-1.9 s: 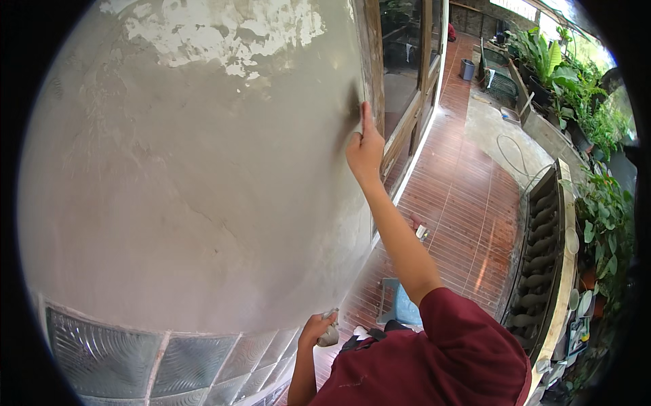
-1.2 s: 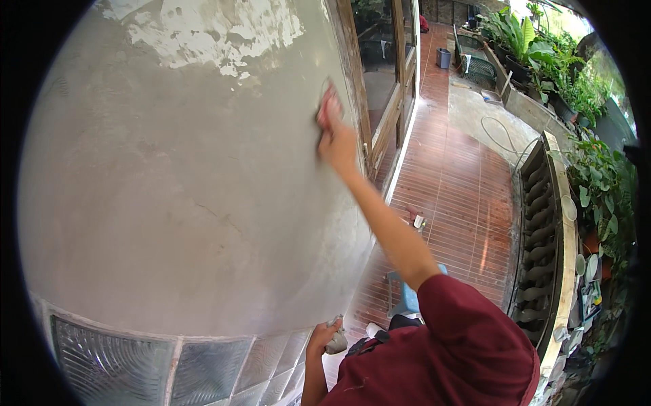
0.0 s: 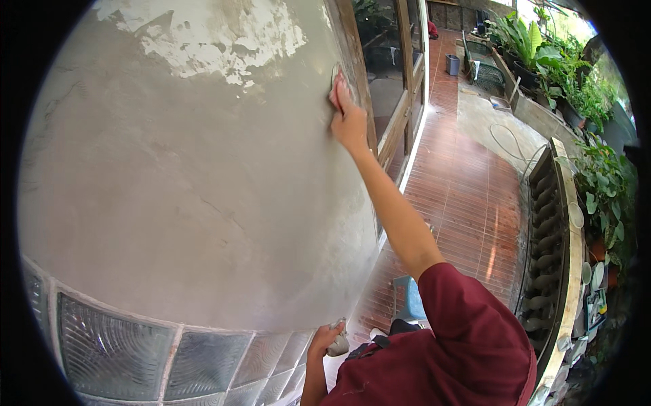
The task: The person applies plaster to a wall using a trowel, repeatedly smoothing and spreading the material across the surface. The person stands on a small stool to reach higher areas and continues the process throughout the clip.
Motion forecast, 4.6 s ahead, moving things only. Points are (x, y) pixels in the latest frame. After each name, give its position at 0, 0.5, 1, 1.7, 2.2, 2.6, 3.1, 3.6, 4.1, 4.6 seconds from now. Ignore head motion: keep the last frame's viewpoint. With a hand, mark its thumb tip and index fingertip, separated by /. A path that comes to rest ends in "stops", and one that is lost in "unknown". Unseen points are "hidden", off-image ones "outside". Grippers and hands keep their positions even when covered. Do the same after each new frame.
red plastic plaster scraper: (338, 88) (364, 125) (289, 249) (342, 161) (334, 183) (328, 57) (349, 50) (350, 167) (390, 215) (392, 223)
plastic bag of plaster: (338, 343) (341, 341) (337, 351) (337, 360) (342, 349) (338, 357) (342, 349) (344, 315) (360, 251) (362, 259)
left hand: (343, 323)/(342, 330) (346, 320)/(344, 329) (342, 331)/(340, 340) (340, 339)/(340, 347) (346, 329)/(344, 337) (339, 336)/(340, 343) (342, 329)/(343, 336) (340, 289)/(345, 300) (377, 223)/(360, 234) (378, 227)/(362, 242)
right hand: (344, 112)/(342, 83) (365, 150)/(366, 119) (305, 268)/(291, 241) (334, 178)/(340, 156) (336, 206)/(339, 165) (326, 83)/(330, 53) (350, 81)/(352, 45) (363, 195)/(352, 171) (408, 215)/(396, 204) (411, 225)/(398, 214)

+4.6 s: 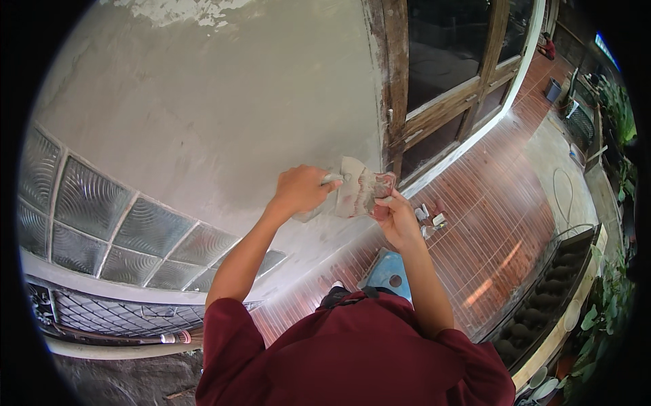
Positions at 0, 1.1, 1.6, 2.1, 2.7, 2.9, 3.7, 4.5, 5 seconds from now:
red plastic plaster scraper: (362, 189) (387, 29) outside outside outside outside outside (294, 32) (326, 65)
plastic bag of plaster: (310, 205) (289, 249) (280, 257) (276, 261) (275, 265) (274, 265) (279, 269) (270, 274) (280, 278)
left hand: (339, 184)/(321, 190) (302, 227)/(301, 239) (291, 237)/(290, 248) (289, 243)/(287, 254) (289, 250)/(289, 258) (288, 251)/(288, 259) (292, 253)/(294, 260) (284, 258)/(284, 266) (294, 265)/(294, 272)
right hand: (379, 200)/(375, 183) (378, 44)/(385, 19) (363, 20)/outside (358, 11)/outside (344, 16)/outside (330, 20)/outside (377, 15)/outside (295, 65)/(295, 27) (330, 91)/(328, 48)

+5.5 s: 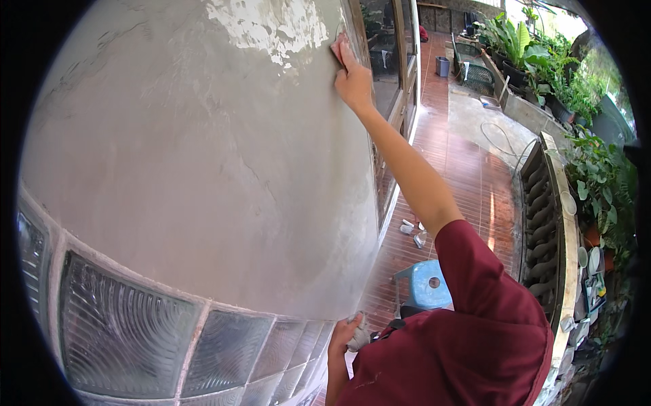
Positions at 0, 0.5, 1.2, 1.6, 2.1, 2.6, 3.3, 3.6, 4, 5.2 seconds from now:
red plastic plaster scraper: (340, 51) (329, 108) (296, 194) (359, 190) (358, 102) (343, 126) (317, 183) (307, 208) (352, 246) (323, 213)
plastic bag of plaster: (359, 335) (346, 347) (346, 348) (339, 340) (342, 355) (340, 355) (342, 359) (343, 358) (347, 351) (341, 355)
left hand: (359, 313)/(362, 319) (350, 326)/(351, 335) (352, 327)/(350, 335) (342, 317)/(345, 325) (343, 333)/(346, 339) (341, 335)/(343, 343) (343, 338)/(346, 345) (345, 338)/(348, 345) (350, 329)/(352, 338) (345, 334)/(347, 344)
right hand: (346, 69)/(343, 42) (333, 137)/(330, 103) (303, 228)/(295, 193) (366, 231)/(367, 195) (364, 127)/(363, 99) (347, 153)/(342, 123) (322, 214)/(317, 181) (313, 241)/(305, 213) (360, 265)/(354, 239) (326, 241)/(322, 213)

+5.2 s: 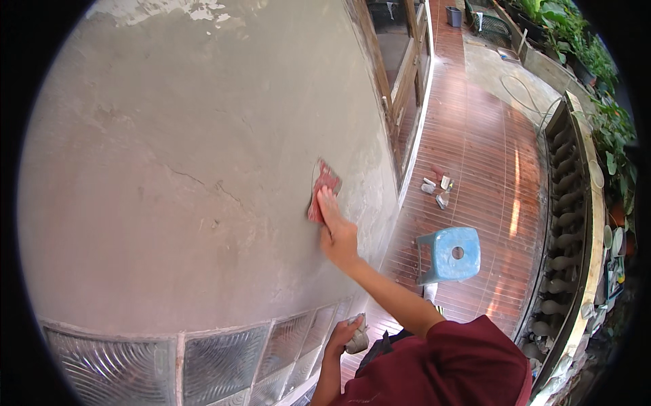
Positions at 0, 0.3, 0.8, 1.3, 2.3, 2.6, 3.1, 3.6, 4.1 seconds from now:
red plastic plaster scraper: (323, 191) (307, 266) (393, 121) (357, 150) (391, 143) (362, 166) (381, 163) (356, 29) (343, 42)
plastic bag of plaster: (356, 339) (361, 343) (363, 339) (363, 342) (372, 342) (375, 343) (370, 331) (370, 337) (361, 337)
left hand: (361, 317)/(363, 326) (364, 321)/(365, 321) (370, 316)/(371, 325) (369, 322)/(370, 332) (377, 321)/(378, 330) (378, 320)/(380, 330) (371, 309)/(375, 316) (368, 316)/(372, 320) (358, 317)/(362, 322)
right hand: (331, 223)/(321, 192) (326, 286)/(310, 270) (397, 142)/(402, 115) (366, 176)/(360, 148) (397, 164)/(396, 140) (367, 187)/(364, 161) (386, 181)/(383, 166) (370, 53)/(362, 20) (349, 68)/(343, 36)

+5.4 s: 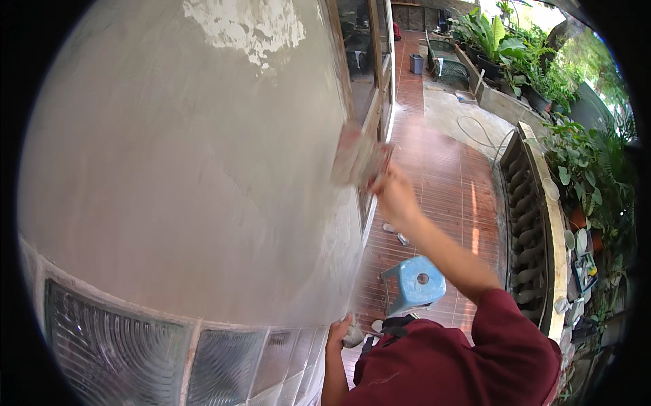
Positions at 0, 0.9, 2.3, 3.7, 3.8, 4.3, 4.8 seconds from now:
red plastic plaster scraper: (359, 159) (311, 49) (371, 265) (434, 240) (433, 237) (434, 232) (437, 229)
plastic bag of plaster: (352, 334) (349, 335) (332, 339) (396, 243) stops
left hand: (349, 314)/(351, 317) (345, 315)/(347, 318) (332, 313)/(339, 322) (421, 225)/(399, 229) (422, 223)/(401, 226) (423, 222)/(400, 228) (426, 230)/(410, 231)
right hand: (374, 184)/(367, 163) (314, 73)/(311, 46) (398, 276)/(389, 256) (450, 240)/(446, 239) (450, 238)/(446, 236) (450, 234)/(444, 229) (453, 231)/(446, 226)

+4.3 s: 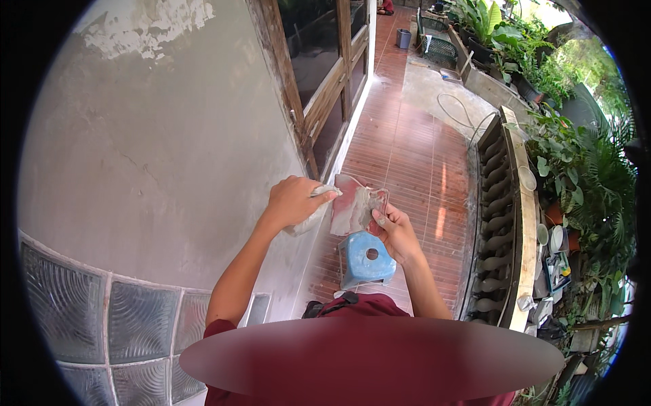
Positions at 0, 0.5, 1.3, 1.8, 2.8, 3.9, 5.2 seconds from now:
red plastic plaster scraper: (356, 207) (360, 204) (371, 217) (330, 182) (268, 71) (265, 44) (263, 108)
plastic bag of plaster: (307, 214) (316, 215) (310, 226) (283, 276) (258, 251) (262, 263) (288, 263)
left hand: (336, 195)/(316, 201) (343, 204)/(329, 204) (323, 201)/(325, 212) (265, 257)/(276, 258) (246, 243)/(256, 220) (261, 256)/(259, 234) (287, 255)/(289, 248)
right hand: (374, 211)/(368, 205) (379, 209)/(372, 202) (388, 225)/(381, 218) (344, 188)/(340, 181) (288, 73)/(280, 67) (269, 62)/(272, 40) (267, 123)/(264, 92)

